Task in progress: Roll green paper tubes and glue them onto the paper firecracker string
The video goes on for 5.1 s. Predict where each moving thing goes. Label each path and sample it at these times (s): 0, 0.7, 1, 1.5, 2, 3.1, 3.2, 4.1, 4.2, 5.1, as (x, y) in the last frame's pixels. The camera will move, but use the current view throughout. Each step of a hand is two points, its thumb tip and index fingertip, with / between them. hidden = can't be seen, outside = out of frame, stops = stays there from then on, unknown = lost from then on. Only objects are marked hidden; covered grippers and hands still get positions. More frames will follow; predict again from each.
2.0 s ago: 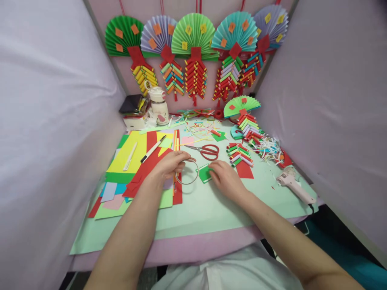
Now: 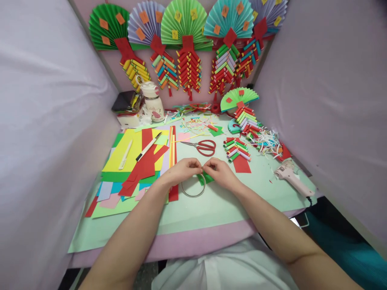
red-handled scissors: (200, 147) (200, 147) (200, 147) (200, 147) (200, 147) (200, 147) (200, 147) (200, 147) (200, 147) (220, 176)
left hand: (203, 171)/(203, 172) (200, 166)/(195, 175) (198, 168)/(195, 173) (196, 169)/(194, 172) (195, 169)/(194, 172) (195, 169)/(194, 172) (194, 169)/(194, 172) (191, 170)/(192, 172) stops
right hand: (204, 166)/(206, 172) (209, 162)/(210, 165) (209, 163)/(210, 165) (209, 163)/(210, 165) (209, 164)/(210, 165) (208, 174)/(204, 172) (208, 175)/(204, 172) (208, 174)/(201, 171) (209, 165)/(201, 161) (225, 182)/(223, 174)

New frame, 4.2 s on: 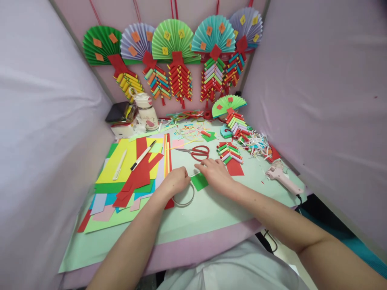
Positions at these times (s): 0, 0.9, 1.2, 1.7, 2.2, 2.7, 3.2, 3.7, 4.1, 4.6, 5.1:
red-handled scissors: (195, 151) (215, 180) (213, 182) (211, 181) (213, 179) (215, 159) (191, 155) (195, 154) stops
thin roll of double-sided tape: (183, 193) (183, 193) (182, 192) (183, 193) (180, 186) (179, 168) (158, 160) (160, 159) (151, 164) stops
small green paper square: (200, 181) (200, 181) (200, 181) (200, 181) (200, 181) (200, 181) (200, 181) (201, 181) (202, 178) (201, 169) (198, 165)
left hand: (186, 177)/(187, 178) (186, 178)/(187, 180) (186, 178)/(187, 179) (187, 178)/(187, 180) (189, 174)/(186, 175) (179, 158)/(178, 157) (153, 150)/(155, 148) (170, 153)/(167, 147) (202, 176)/(199, 171) (200, 169)/(200, 172) (192, 167)/(196, 157)
right hand: (203, 170)/(196, 167) (219, 186)/(217, 178) (218, 187)/(216, 179) (216, 186)/(214, 180) (218, 183)/(215, 179) (221, 164)/(220, 158) (197, 156)/(196, 152) (203, 180)/(202, 174) (204, 175)/(202, 171) (201, 165)/(204, 169) (205, 160)/(201, 164)

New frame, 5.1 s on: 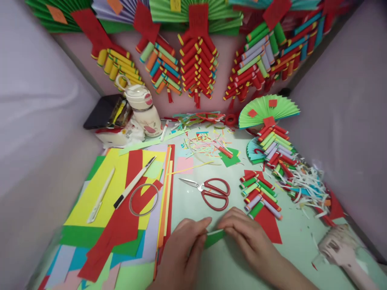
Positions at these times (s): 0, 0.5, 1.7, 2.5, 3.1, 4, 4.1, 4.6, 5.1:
small green paper square: (214, 238) (217, 249) (225, 250) (224, 235) (226, 228) (228, 238) (228, 238) (232, 238) (232, 230)
left hand: (204, 240)/(214, 224) (218, 244)/(214, 232) (231, 238)/(230, 226) (217, 221)/(220, 227) (221, 221)/(220, 220) (225, 234)/(234, 232) (224, 233)/(233, 231) (222, 228)/(227, 228) (222, 223)/(221, 222)
right hand: (228, 229)/(220, 236) (228, 234)/(218, 237) (246, 234)/(235, 234) (237, 222)/(232, 219) (239, 214)/(234, 212) (233, 233)/(228, 229) (233, 232)/(229, 229) (247, 223)/(244, 230) (358, 195)/(354, 182)

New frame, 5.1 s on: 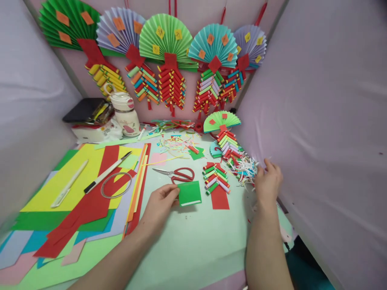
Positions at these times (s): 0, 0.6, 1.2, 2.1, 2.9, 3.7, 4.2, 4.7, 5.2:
small green paper square: (189, 193) (187, 192) (179, 187) (176, 187) (179, 188) (179, 187) (180, 188) (179, 188) (176, 186)
thin pale paper strip: hidden hidden hidden hidden hidden hidden (175, 143) (174, 138) (177, 176)
left hand: (182, 188)/(182, 191) (180, 187)/(183, 183) (174, 186)/(177, 184) (171, 186)/(173, 183) (172, 187)/(174, 183) (172, 187)/(175, 183) (173, 188)/(175, 184) (172, 188)/(174, 184) (172, 183)/(178, 183)
right hand: (263, 165)/(263, 160) (194, 186)/(196, 177) (219, 169)/(220, 166) (192, 143)/(191, 143) (191, 146)/(190, 145) (179, 144)/(181, 141) (177, 144)/(178, 141) (179, 137)/(179, 137) (187, 174)/(188, 176)

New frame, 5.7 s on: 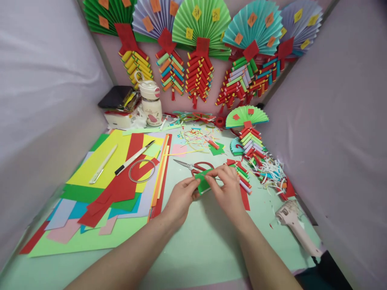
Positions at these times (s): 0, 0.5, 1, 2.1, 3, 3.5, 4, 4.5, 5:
small green paper square: (204, 181) (203, 182) (205, 185) (207, 185) (204, 182) (205, 183) (205, 183) (203, 189) (206, 183)
left hand: (204, 179)/(208, 178) (203, 181)/(207, 178) (205, 183)/(210, 182) (203, 183)/(210, 180) (194, 176)/(200, 180) (196, 177)/(201, 183) (194, 175)/(197, 183) (203, 177)/(197, 171) (198, 175)/(193, 165)
right hand: (208, 176)/(207, 179) (206, 177)/(204, 180) (204, 179)/(204, 183) (205, 180)/(207, 183) (214, 175)/(213, 178) (215, 172)/(216, 175) (219, 169)/(221, 168) (208, 176)/(213, 170) (212, 173)/(217, 166)

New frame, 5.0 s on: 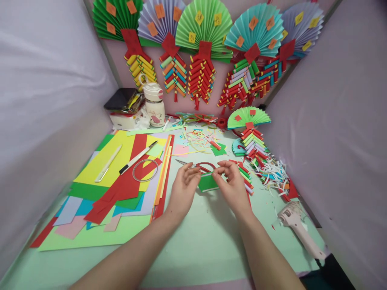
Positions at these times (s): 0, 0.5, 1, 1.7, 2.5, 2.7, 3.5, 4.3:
red-handled scissors: (198, 168) (198, 168) (205, 168) (211, 180) (211, 181) (211, 181) (205, 184) (205, 184)
small green paper square: (207, 182) (202, 186) (199, 184) (197, 182) (197, 185) (197, 185) (197, 179) (206, 190)
thin pale paper strip: (206, 174) (196, 176) (193, 177) (190, 176) (191, 180) (191, 180) (188, 178) (198, 196)
left hand: (200, 175)/(195, 165) (199, 176)/(195, 176) (197, 172)/(195, 172) (194, 171)/(194, 171) (196, 172)/(197, 172) (196, 172)/(197, 172) (192, 168)/(188, 170) (204, 178)/(201, 176)
right hand: (214, 173)/(219, 166) (216, 170)/(214, 166) (209, 174)/(210, 170) (209, 191)/(215, 179) (211, 190)/(214, 180) (212, 190)/(214, 181) (211, 173)/(205, 171) (210, 180)/(211, 182)

